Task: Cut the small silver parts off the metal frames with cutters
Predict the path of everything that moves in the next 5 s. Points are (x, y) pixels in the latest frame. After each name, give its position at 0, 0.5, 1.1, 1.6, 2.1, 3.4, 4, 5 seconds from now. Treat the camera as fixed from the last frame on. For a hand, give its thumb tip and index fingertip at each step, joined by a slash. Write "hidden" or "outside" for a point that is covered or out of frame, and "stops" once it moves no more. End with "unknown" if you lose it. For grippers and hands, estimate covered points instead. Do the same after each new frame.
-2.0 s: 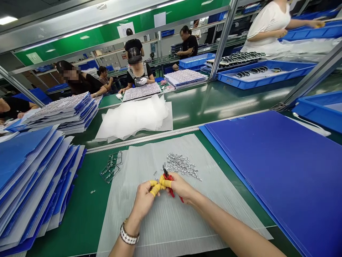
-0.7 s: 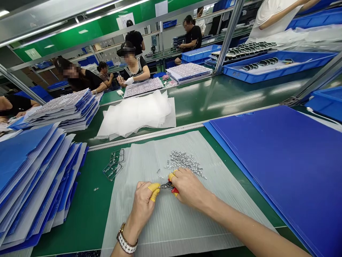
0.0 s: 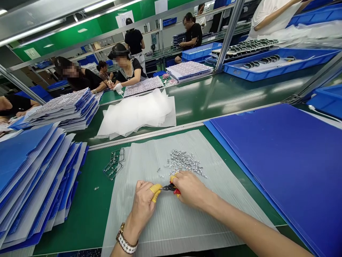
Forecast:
red-handled cutters: (172, 188) (177, 179) (174, 192) (151, 190) (119, 164) (142, 186) (155, 186) (153, 194)
metal frame with silver parts: (118, 156) (118, 156) (118, 156) (118, 156) (114, 162) (135, 204) (138, 221) hidden
left hand: (157, 190)/(163, 186) (159, 186)/(161, 194) (158, 177)/(163, 178) (107, 170)/(110, 168) (105, 174)/(107, 170) (132, 198)/(140, 177) (123, 189)/(125, 181) unknown
right hand: (181, 188)/(176, 188) (177, 182)/(181, 184) (165, 195)/(161, 192) (144, 191)/(142, 191) (122, 164)/(120, 163) (143, 191)/(144, 191) (148, 190)/(148, 186) (147, 199)/(148, 194)

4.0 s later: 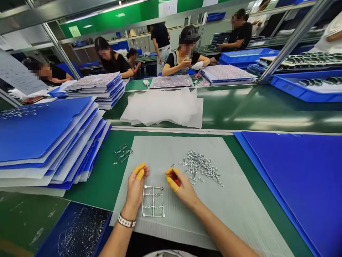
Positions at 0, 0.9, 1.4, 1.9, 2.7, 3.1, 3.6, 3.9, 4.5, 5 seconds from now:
red-handled cutters: (175, 177) (171, 183) (172, 175) (171, 168) (161, 174) (159, 173) (160, 173) (160, 173) (161, 174) (157, 178)
metal frame with silver parts: (153, 201) hidden hidden (156, 179) (150, 178) (150, 179) (151, 180) (152, 180) stops
right hand: (168, 178)/(166, 175) (165, 186)/(166, 181) (163, 178)/(167, 179) (163, 166)/(163, 168) (161, 177)/(165, 175) (160, 175)/(164, 173) (160, 176)/(164, 173) (163, 176)/(166, 174) (169, 174)/(169, 176) (159, 180)/(163, 177)

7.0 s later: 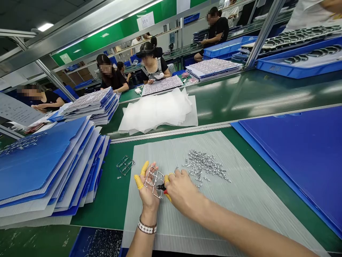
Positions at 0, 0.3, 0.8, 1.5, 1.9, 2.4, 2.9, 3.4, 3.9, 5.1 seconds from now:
red-handled cutters: (164, 188) (164, 188) (168, 178) (167, 179) (174, 171) (160, 183) (160, 182) (156, 184) (156, 186) (164, 178)
metal frame with silver parts: (154, 181) (154, 181) (155, 181) (154, 183) (158, 180) (161, 196) (149, 183) stops
left hand: (136, 174)/(148, 163) (134, 173)/(147, 162) (135, 173)/(149, 162) (135, 173)/(148, 162) (138, 178)/(144, 165) (149, 169)/(165, 173) (133, 171)/(149, 164) (136, 174)/(150, 166) (137, 175)/(149, 166) (134, 173)/(149, 165)
right hand: (169, 190)/(171, 187) (170, 189)/(171, 186) (171, 179)/(174, 176) (173, 178)/(174, 177) (165, 178)/(168, 176) (167, 184)/(163, 183) (164, 184)/(166, 185) (160, 189)/(163, 185) (167, 193)/(164, 189) (167, 181)/(171, 178)

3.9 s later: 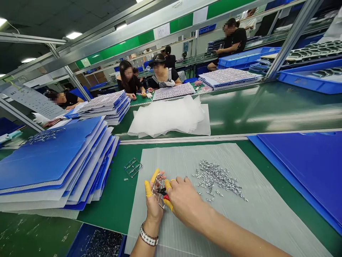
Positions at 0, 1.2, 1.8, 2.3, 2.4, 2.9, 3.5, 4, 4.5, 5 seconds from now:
red-handled cutters: (165, 193) (174, 186) (172, 189) (171, 194) (169, 196) (168, 196) (202, 192) (178, 201) (178, 197) (180, 194)
metal frame with silver parts: (160, 191) (159, 190) (160, 188) (159, 187) (158, 187) (160, 187) (91, 236) hidden hidden hidden
left hand: (146, 179)/(158, 172) (143, 177)/(159, 171) (144, 177)/(160, 171) (141, 177)/(157, 169) (141, 176)/(157, 169) (143, 177)/(158, 169) (72, 235)/(91, 209) unknown
right hand: (175, 203)/(173, 198) (176, 189)/(181, 187) (175, 191)/(180, 190) (175, 197)/(180, 195) (175, 199)/(179, 197) (177, 201)/(176, 197) (201, 196)/(202, 197) (184, 202)/(180, 201) (183, 200)/(180, 200) (185, 200)/(181, 199)

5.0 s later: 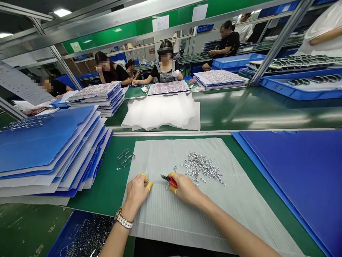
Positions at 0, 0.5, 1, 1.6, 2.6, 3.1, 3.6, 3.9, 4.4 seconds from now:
red-handled cutters: (170, 181) (172, 180) (173, 173) (170, 174) (171, 178) (173, 180) (172, 181) (171, 183) (174, 179)
small silver part: (148, 181) (151, 184) (162, 183) (162, 182) (159, 180) stops
left hand: (149, 181)/(146, 184) (150, 180)/(149, 181) (162, 183)/(162, 182) (161, 184)/(161, 183) (159, 180)/(158, 179) (159, 180)/(158, 177) (159, 182)/(160, 180) (159, 183)/(161, 181) (158, 181)/(158, 180)
right hand: (173, 185)/(171, 184) (174, 183)/(172, 182) (169, 178)/(167, 176) (166, 179)/(166, 176) (171, 183)/(173, 183) (174, 183)/(176, 183) (173, 183)/(172, 182) (174, 184)/(174, 184) (176, 182)/(177, 183)

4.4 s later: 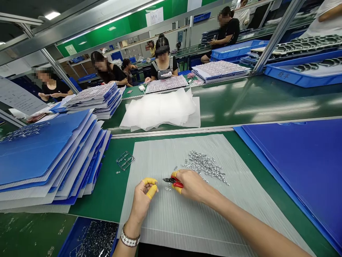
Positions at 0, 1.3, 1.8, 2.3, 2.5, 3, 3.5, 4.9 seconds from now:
red-handled cutters: (174, 181) (166, 187) (177, 172) (178, 174) (177, 174) (176, 175) (183, 182) (184, 187)
small silver part: (158, 183) (152, 184) (157, 182) (166, 177) (166, 177) (168, 177) (169, 180) (172, 185)
left hand: (157, 185)/(157, 184) (150, 183)/(150, 182) (157, 182)/(156, 181) (163, 178)/(164, 177) (165, 177)/(165, 176) (167, 176)/(166, 176) (167, 181)/(166, 180) (170, 186)/(171, 185)
right hand: (176, 184)/(177, 185) (174, 190)/(167, 186) (170, 176)/(171, 173) (169, 175)/(170, 171) (168, 175)/(169, 172) (168, 175)/(168, 172) (182, 184)/(182, 181) (189, 188)/(185, 185)

